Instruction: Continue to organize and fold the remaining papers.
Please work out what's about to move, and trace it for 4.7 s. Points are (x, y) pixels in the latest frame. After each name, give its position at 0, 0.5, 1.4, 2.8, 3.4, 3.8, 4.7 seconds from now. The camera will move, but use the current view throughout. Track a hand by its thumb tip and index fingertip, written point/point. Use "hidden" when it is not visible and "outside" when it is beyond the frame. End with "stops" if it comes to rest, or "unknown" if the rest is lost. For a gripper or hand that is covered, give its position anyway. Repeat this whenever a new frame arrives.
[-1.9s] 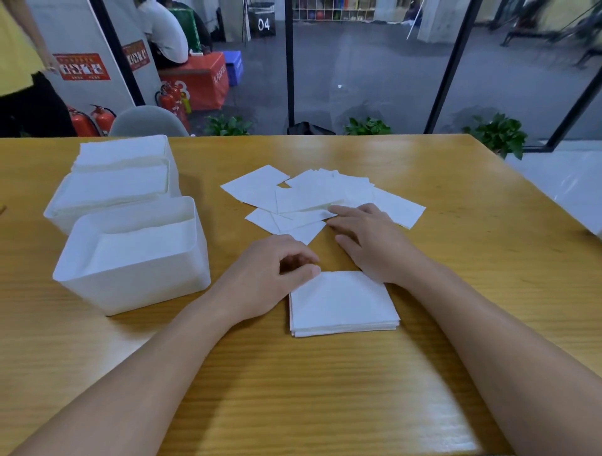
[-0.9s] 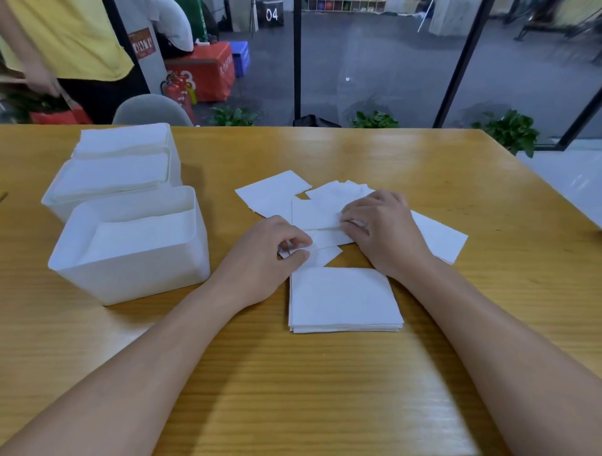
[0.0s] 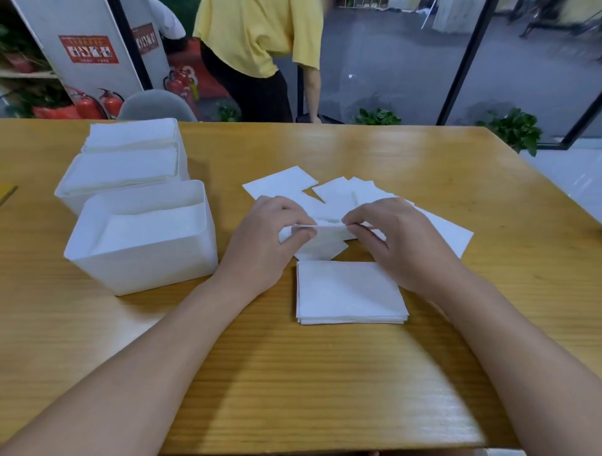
white folded tissue: (329, 228) (347, 266) (350, 288) stops
white folded tissue: hidden hidden (336, 215) (312, 230) (306, 231) (298, 230) (324, 227)
white folded tissue: hidden hidden hidden (349, 218) (348, 206) (355, 210) hidden
left hand: (312, 230)/(314, 225) (310, 233)/(316, 223) (306, 242)/(308, 244) (281, 215)/(293, 186) (288, 197)/(285, 201) (289, 203)/(272, 167) (292, 198)/(297, 203)
right hand: (355, 224)/(352, 227) (374, 248)/(368, 232) (344, 223)/(345, 213) (328, 238)/(331, 207) (370, 199)/(368, 213) (370, 205)/(376, 185) (358, 208)/(358, 216)

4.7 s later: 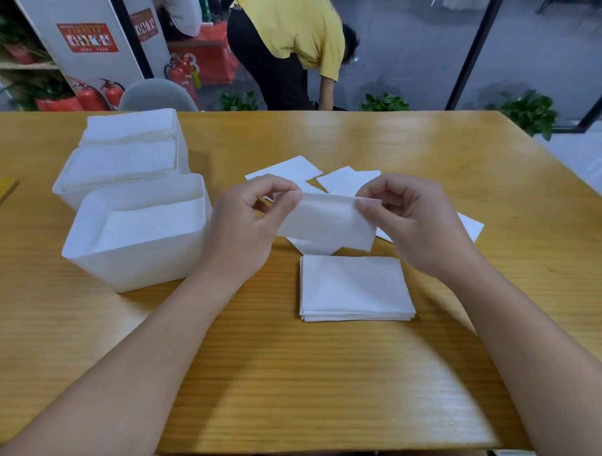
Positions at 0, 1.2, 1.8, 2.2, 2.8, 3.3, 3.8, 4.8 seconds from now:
white folded tissue: (327, 222) (357, 283) (355, 282) (355, 282) (355, 282) hidden hidden hidden
white folded tissue: hidden (354, 208) (354, 208) (353, 211) (344, 234) (365, 278) (359, 282) (359, 282)
white folded tissue: hidden (305, 200) (305, 200) (305, 200) (305, 200) (305, 200) (305, 200) (318, 203)
left hand: (293, 191)/(299, 197) (325, 250)/(326, 247) (329, 258)/(319, 248) (320, 235)/(318, 230) (305, 207)/(310, 216) (315, 239)/(321, 231) (315, 247)/(322, 246) (315, 216)/(311, 227)
right hand: (363, 202)/(363, 209) (385, 260)/(387, 255) (364, 232)/(373, 223) (376, 221)/(378, 227) (380, 216)/(376, 221) (384, 259)/(378, 250) (380, 262)/(387, 257) (351, 260)/(359, 259)

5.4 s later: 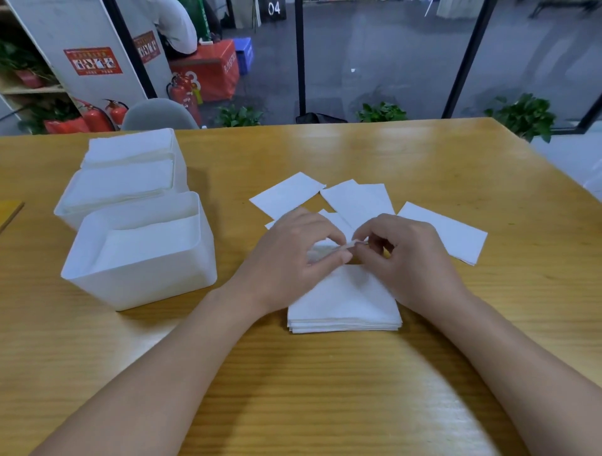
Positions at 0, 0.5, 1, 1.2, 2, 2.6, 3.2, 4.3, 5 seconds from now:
white folded tissue: (329, 246) (341, 236) (344, 266) (340, 290) (343, 295) (343, 295) (343, 295) hidden hidden
white folded tissue: (325, 254) (325, 254) (325, 254) (325, 254) (318, 254) (326, 235) (338, 231) (346, 290) (339, 301)
left hand: (345, 253)/(340, 245) (316, 233)/(321, 235) (300, 236)/(302, 245) (305, 255)/(305, 255) (306, 254)/(306, 262) (321, 236)/(326, 242) (316, 224)/(312, 190) (312, 258)/(311, 255) (326, 235)/(312, 226)
right hand: (359, 246)/(359, 246) (352, 245)/(348, 232) (372, 249)/(366, 242) (375, 274)/(366, 261) (361, 259)/(369, 263) (361, 229)/(351, 229) (369, 233)/(377, 228) (383, 263)/(366, 248) (350, 269)/(358, 261)

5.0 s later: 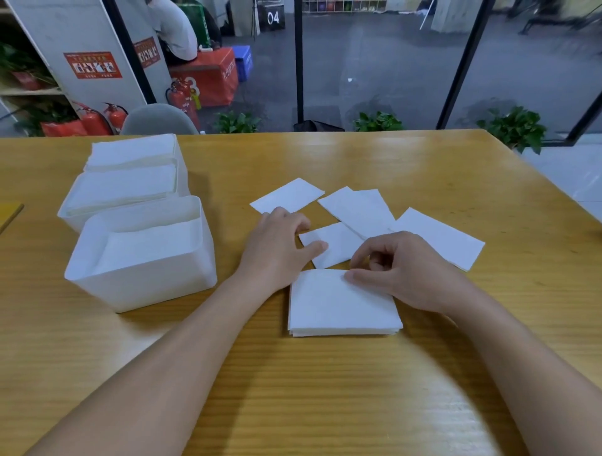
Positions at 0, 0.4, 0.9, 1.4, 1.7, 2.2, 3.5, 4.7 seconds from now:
white folded tissue: (334, 244) (321, 236) (313, 228) (333, 249) (338, 278) (340, 297) (340, 297) hidden
white folded tissue: (366, 211) (366, 211) (366, 211) (366, 211) (366, 211) (366, 211) (315, 245) (342, 296)
left hand: (325, 240)/(312, 232) (304, 217)/(300, 223) (293, 216)/(300, 208) (302, 224)/(311, 223) (311, 257)/(313, 249) (311, 256)/(306, 254) (299, 232)/(297, 214) (310, 265)/(312, 261)
right hand: (349, 274)/(357, 266) (347, 283)/(356, 267) (348, 255)/(363, 258) (365, 233)/(360, 217) (368, 256)/(359, 239) (364, 247)/(368, 243) (361, 237)/(360, 239) (365, 264)/(365, 254)

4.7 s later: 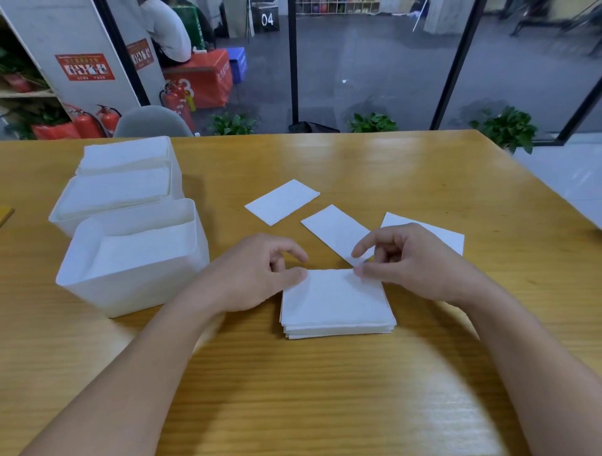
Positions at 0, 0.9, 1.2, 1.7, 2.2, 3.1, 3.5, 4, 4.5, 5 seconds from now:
white folded tissue: (339, 233) (320, 237) (317, 258) (338, 271) (335, 297) (335, 297) (335, 297) (335, 297) hidden hidden
white folded tissue: (433, 234) (433, 234) (433, 234) (433, 234) (433, 234) (370, 246) (338, 236) (316, 242) (332, 278) (334, 293)
left hand: (305, 266)/(306, 262) (278, 206)/(287, 205) (293, 234)/(295, 226) (304, 240)/(309, 230) (306, 263)/(304, 259) (308, 256)/(305, 256) (307, 222)/(301, 207) (299, 223)/(304, 213) (301, 246)/(308, 236) (291, 240)/(298, 236)
right hand: (359, 264)/(360, 255) (353, 242)/(356, 245) (345, 246)/(345, 240) (367, 242)/(360, 219) (362, 252)/(364, 246) (388, 242)/(385, 240) (357, 239)/(355, 238) (356, 225)/(365, 194) (361, 242)/(355, 239) (353, 258)/(358, 254)

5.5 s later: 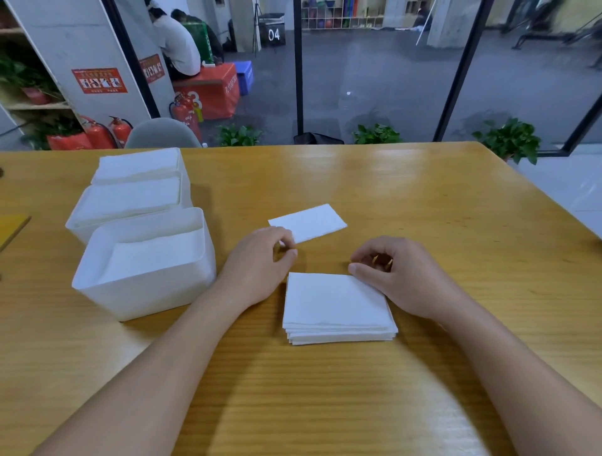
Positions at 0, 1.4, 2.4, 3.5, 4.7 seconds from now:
white folded tissue: (308, 223) (330, 258) (344, 302) hidden hidden
stack of white tissues: (339, 308) (339, 308) (339, 308) (341, 312) (315, 287)
left hand: (293, 251)/(294, 251) (311, 248)/(304, 251) (307, 266)/(292, 220) (329, 322)/(300, 245) (283, 292)/(264, 231)
right hand: (352, 267)/(355, 267) (354, 260)/(353, 254) (380, 272)/(382, 256) (359, 324)/(364, 302) (340, 281)/(351, 237)

